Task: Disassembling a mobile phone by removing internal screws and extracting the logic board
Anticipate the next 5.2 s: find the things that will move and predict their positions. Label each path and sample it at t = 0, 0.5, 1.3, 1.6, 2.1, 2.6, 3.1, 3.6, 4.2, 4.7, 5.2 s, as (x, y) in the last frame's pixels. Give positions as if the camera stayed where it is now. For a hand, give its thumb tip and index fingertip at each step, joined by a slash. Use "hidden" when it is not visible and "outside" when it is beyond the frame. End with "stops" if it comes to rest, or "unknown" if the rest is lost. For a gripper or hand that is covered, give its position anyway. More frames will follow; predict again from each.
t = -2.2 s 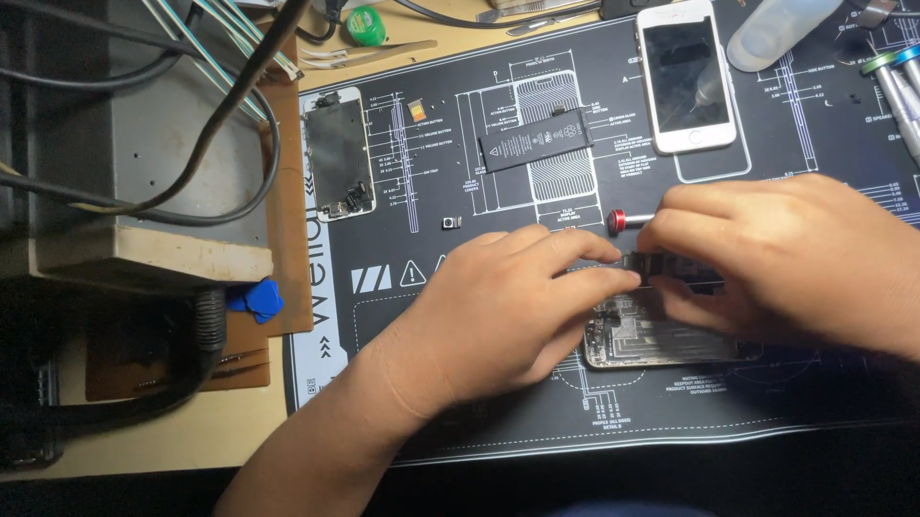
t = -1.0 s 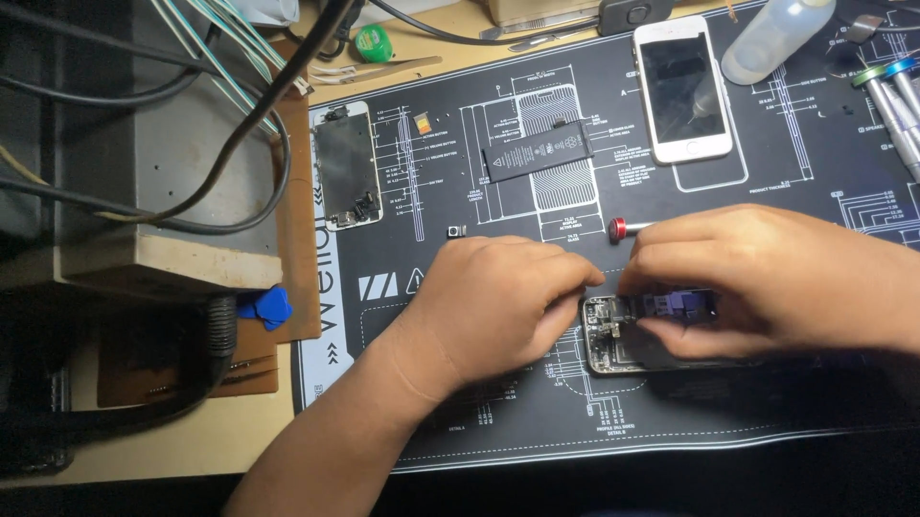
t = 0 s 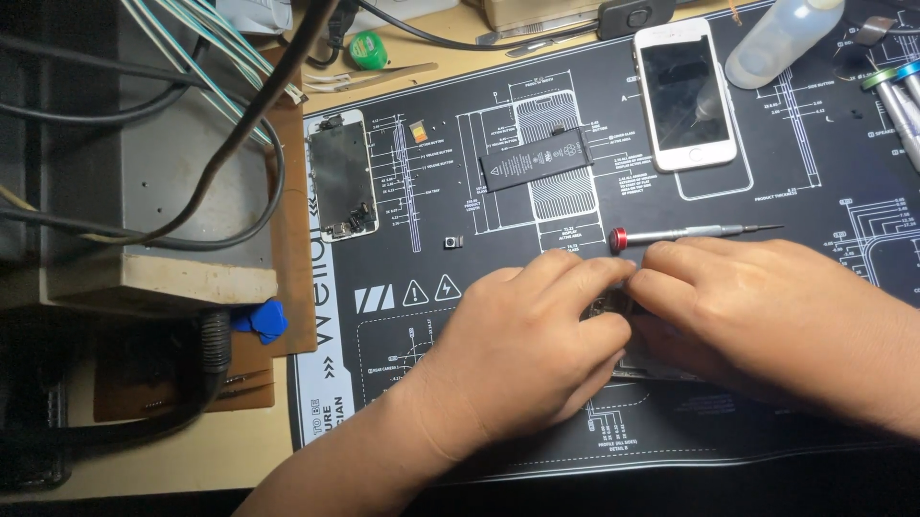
narrow phone logic board: hidden hidden hidden (638, 297) (636, 315) (664, 314) (669, 315) (680, 315) stops
open metal phone housing: (667, 342) (667, 341) (667, 344) (664, 342) (668, 339) (676, 339) (684, 340) stops
left hand: (620, 334)/(592, 336) (618, 311)/(605, 337) (624, 312)/(610, 336) (606, 344)/(613, 330) (613, 331)/(611, 304) (614, 338)/(606, 307) (612, 337)/(610, 305) (669, 323)/(639, 310) (667, 305)/(648, 303) (669, 305)/(633, 323) (677, 311)/(633, 324)
right hand: (651, 324)/(674, 309) (650, 321)/(655, 296) (655, 325)/(648, 292) (661, 329)/(671, 313) (668, 336)/(671, 316) (706, 342)/(660, 284) (747, 320)/(681, 302) (730, 311)/(688, 309) (735, 301)/(709, 312) (720, 304)/(706, 309) (717, 304)/(706, 311)

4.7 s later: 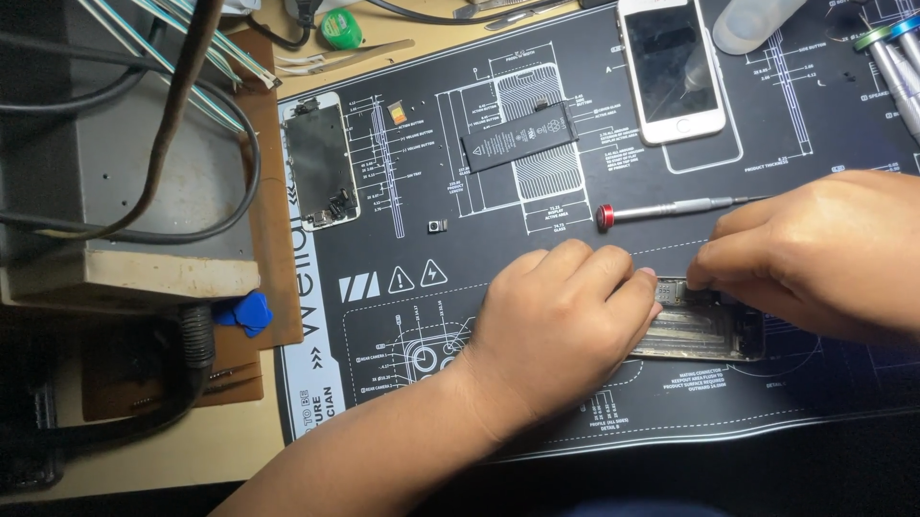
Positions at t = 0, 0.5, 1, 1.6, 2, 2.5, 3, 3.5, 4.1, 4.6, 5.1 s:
narrow phone logic board: (671, 294) (670, 294) (644, 293) (655, 291) (660, 292) (661, 292) (660, 292) (661, 290) (656, 290) stops
open metal phone housing: (678, 320) (676, 320) (666, 318) stops
left hand: (653, 280)/(619, 301) (662, 287)/(619, 302) (588, 305)/(594, 285) (594, 309)/(595, 288) (597, 309)/(598, 284) (596, 312)/(601, 287) (596, 307)/(598, 283) (595, 307)/(599, 286) (594, 310)/(592, 287) (594, 311)/(595, 285) (594, 321)/(577, 305)
right hand: (710, 280)/(695, 285) (707, 279)/(696, 287) (666, 314)/(668, 294) (681, 344)/(641, 323) (730, 360)/(635, 308) (726, 353)/(629, 306) (754, 359)/(623, 307) (745, 344)/(634, 304) (750, 334)/(628, 290) (741, 319)/(623, 288) (666, 315)/(655, 274)

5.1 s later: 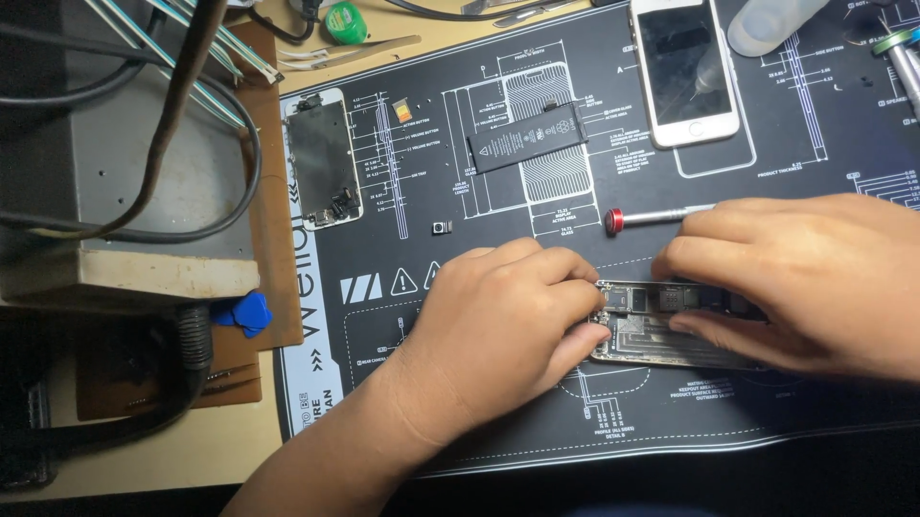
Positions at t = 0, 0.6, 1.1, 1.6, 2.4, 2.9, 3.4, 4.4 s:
left hand: (604, 329)/(586, 312) (605, 327)/(601, 317) (601, 324)/(609, 308) (599, 324)/(608, 315) (600, 325)/(596, 301) (600, 326)/(608, 312) stops
right hand: (676, 323)/(665, 280) (696, 341)/(665, 299) (735, 323)/(726, 302) (673, 322)/(708, 295) (674, 307)/(716, 300) stops

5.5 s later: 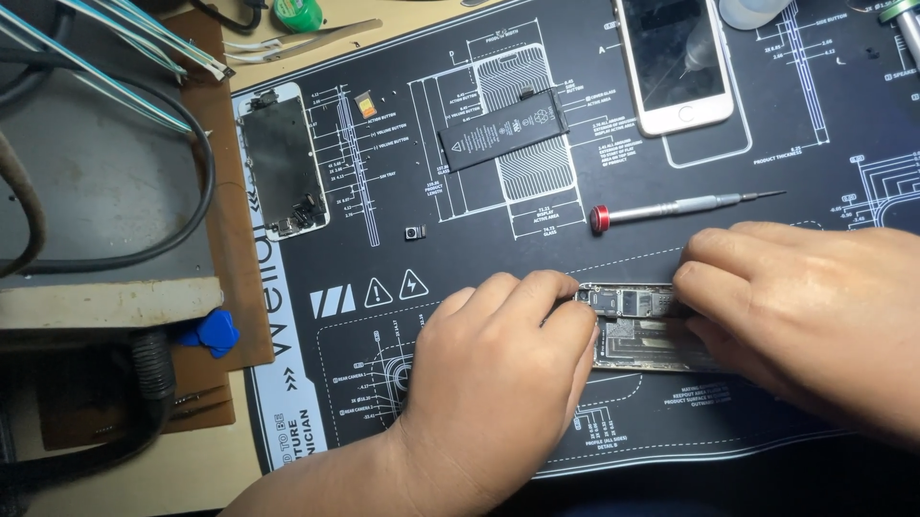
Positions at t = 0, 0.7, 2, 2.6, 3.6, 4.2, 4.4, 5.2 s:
narrow phone logic board: (647, 303) (658, 303) (665, 301) (667, 301) (661, 297) (643, 280) (624, 276) (624, 274)
open metal phone housing: (667, 327) (677, 330) (681, 328) (681, 327) (678, 324) (654, 297) (638, 299) (637, 298)
left hand: (587, 321)/(572, 336) (616, 341)/(586, 312) (664, 325)/(633, 295) (650, 308)/(634, 308) (647, 308)/(640, 283) (614, 295)/(623, 256) (609, 295)/(605, 228) (618, 291)/(611, 232)
right hand: (689, 316)/(722, 309) (754, 303)/(744, 301) (702, 312)/(743, 302) (703, 324)/(733, 293) (691, 309)/(726, 303) (682, 303)/(695, 279) (672, 293)/(684, 276) (670, 300)/(684, 284)

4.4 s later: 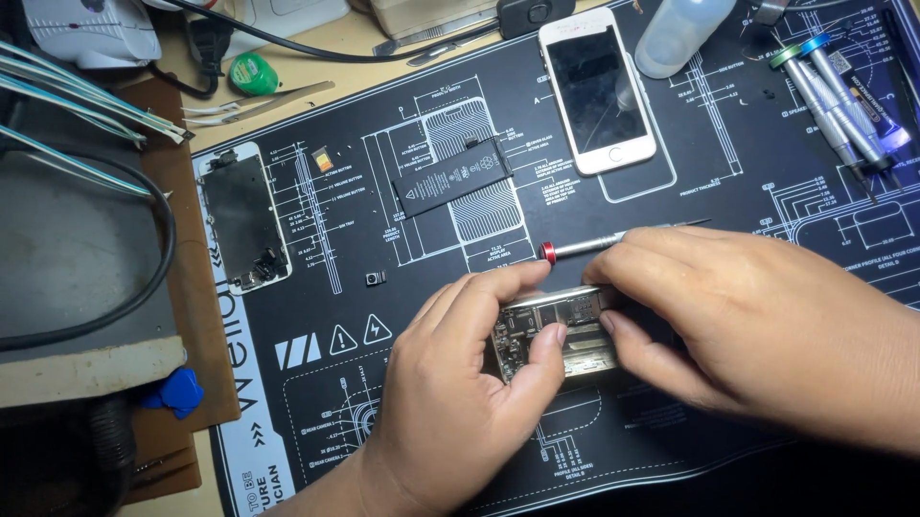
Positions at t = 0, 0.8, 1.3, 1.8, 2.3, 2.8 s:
narrow phone logic board: (566, 312) (564, 311) (552, 300) (566, 303) (567, 301) (556, 310)
open metal phone housing: (581, 332) (577, 332) (562, 326) (567, 329) (572, 329) (562, 337)
left hand: (551, 331)/(542, 270) (555, 330)/(543, 275) (539, 321)/(525, 269) (532, 323)/(524, 309) (535, 314)/(541, 307) (528, 338)/(507, 323)
right hand: (613, 323)/(623, 307) (611, 330)/(623, 315) (595, 330)/(583, 293) (586, 328)/(582, 295) (587, 327)/(582, 295) (610, 302)/(555, 277)

